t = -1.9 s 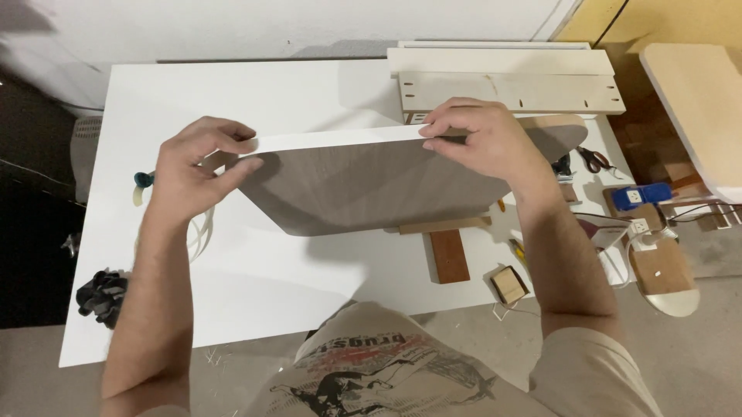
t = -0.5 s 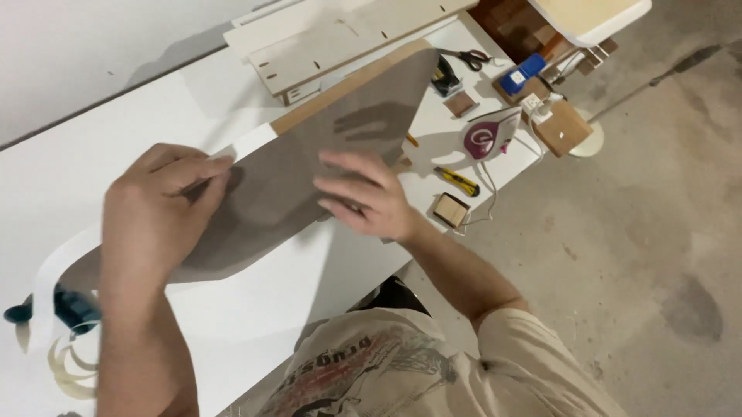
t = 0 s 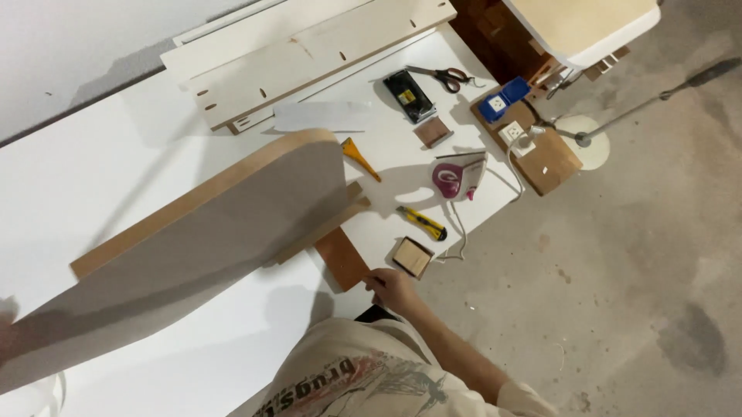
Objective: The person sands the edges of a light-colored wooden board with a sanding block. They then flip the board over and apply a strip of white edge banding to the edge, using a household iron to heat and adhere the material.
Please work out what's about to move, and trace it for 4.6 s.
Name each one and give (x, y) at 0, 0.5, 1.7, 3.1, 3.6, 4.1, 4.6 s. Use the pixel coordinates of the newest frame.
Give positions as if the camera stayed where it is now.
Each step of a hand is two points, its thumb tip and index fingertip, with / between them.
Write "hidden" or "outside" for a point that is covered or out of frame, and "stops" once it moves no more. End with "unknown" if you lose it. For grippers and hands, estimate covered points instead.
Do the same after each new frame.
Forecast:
folded white paper sheet: (321, 117) (320, 110) (109, 294) (127, 311) (106, 328) (74, 342) outside
white edge banding strip: outside (22, 399) outside outside outside outside outside
right hand: (366, 279)/(366, 287) (348, 137)/(341, 125) (226, 136)/(224, 121) (87, 287)/(71, 284) (76, 296)/(65, 289) (56, 312)/(38, 309) outside

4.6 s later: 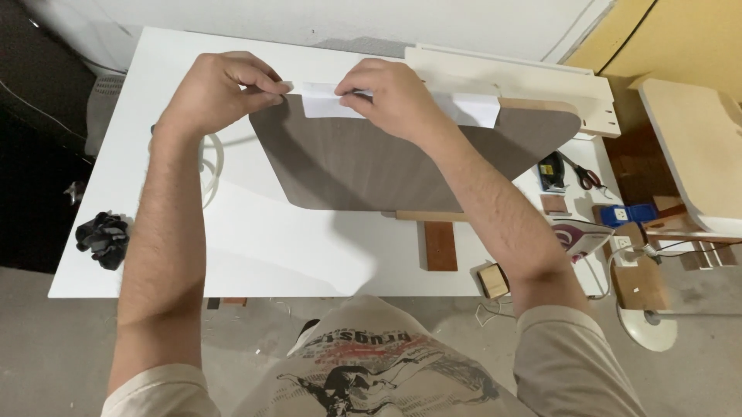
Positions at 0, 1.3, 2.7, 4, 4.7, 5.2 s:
white edge banding strip: (290, 88) (226, 159) (272, 89) (184, 164) (252, 90) (253, 88)
left hand: (286, 96)/(284, 94) (304, 97)/(300, 95) (264, 105)/(261, 94) (333, 101)/(326, 102) (402, 103)/(404, 100) (402, 97)/(396, 110)
right hand: (343, 99)/(338, 98) (423, 108)/(417, 99) (422, 109)/(418, 101) (429, 104)/(431, 106) stops

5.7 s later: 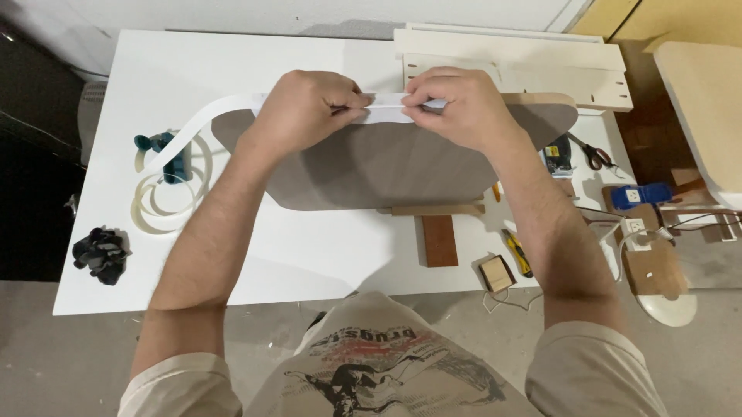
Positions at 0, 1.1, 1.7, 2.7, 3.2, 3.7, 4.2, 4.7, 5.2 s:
folded white paper sheet: (365, 109) (362, 107) (340, 115) (378, 100) (382, 106) (369, 107) (361, 107) (367, 109) (367, 109)
pink and white household iron: (599, 226) (599, 226) (575, 232) (506, 79) (448, 75) (429, 77) (357, 73) (284, 73) (330, 80)
white edge banding strip: (206, 112) (211, 111) (272, 183) (202, 113) (201, 114) (136, 160) (146, 155) (154, 153) (152, 157)
left hand: (366, 107)/(358, 119) (357, 113)/(360, 103) (341, 115)/(344, 103) (359, 108)/(360, 99) (361, 111)/(344, 107) (276, 114)/(270, 112) (265, 110)/(260, 100) (260, 107)/(251, 99) (259, 110)/(249, 104)
right hand: (406, 108)/(410, 111) (406, 115)/(405, 106) (551, 244)/(570, 246) (478, 32)/(529, 50) (426, 52)/(484, 47) (411, 53)/(465, 48) (352, 47)/(409, 42) (292, 48)/(352, 35) (326, 51)/(389, 36)

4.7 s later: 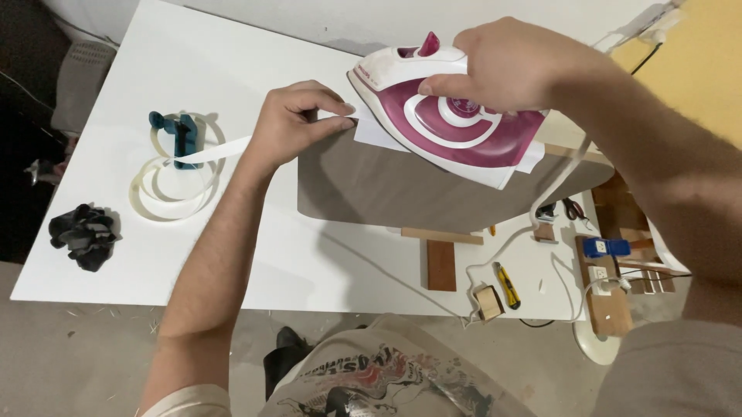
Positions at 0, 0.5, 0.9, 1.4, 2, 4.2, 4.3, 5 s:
folded white paper sheet: (392, 134) (392, 134) (392, 134) (392, 134) (392, 134) (504, 118) (563, 137) (476, 224)
pink and white household iron: (448, 111) (479, 124) (541, 141) (501, 133) (425, 118) (556, 265) stops
white edge banding strip: (235, 147) (227, 149) (217, 153) (220, 151) (241, 148) (216, 193) stops
left hand: (353, 123)/(349, 115) (349, 126)/(343, 119) (344, 127)/(337, 121) (343, 126)/(339, 118) (349, 126)/(343, 118) (429, 112)/(437, 100) (482, 137)/(495, 125) (468, 261)/(467, 266)
right hand: (423, 84)/(469, 82) (451, 93)/(498, 91) (522, 116)/(559, 104) (475, 102)/(518, 92) (401, 85)/(456, 81) (547, 276)/(557, 283) (543, 274)/(552, 280) (491, 296)/(497, 295)

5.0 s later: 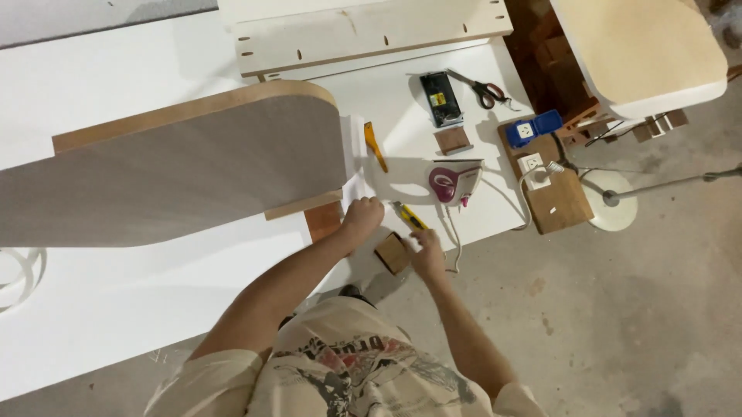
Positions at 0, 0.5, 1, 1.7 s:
folded white paper sheet: (355, 168) (361, 193) stops
small wooden sanding block: (394, 253) (393, 245) (378, 244) (55, 182)
white edge banding strip: (21, 272) (21, 272) (21, 272) outside
left hand: (373, 208)/(372, 215) (284, 265)/(285, 256) outside outside
right hand: (404, 239)/(414, 234) (386, 256)/(406, 230) (385, 238)/(390, 236) (205, 175)/(158, 132)

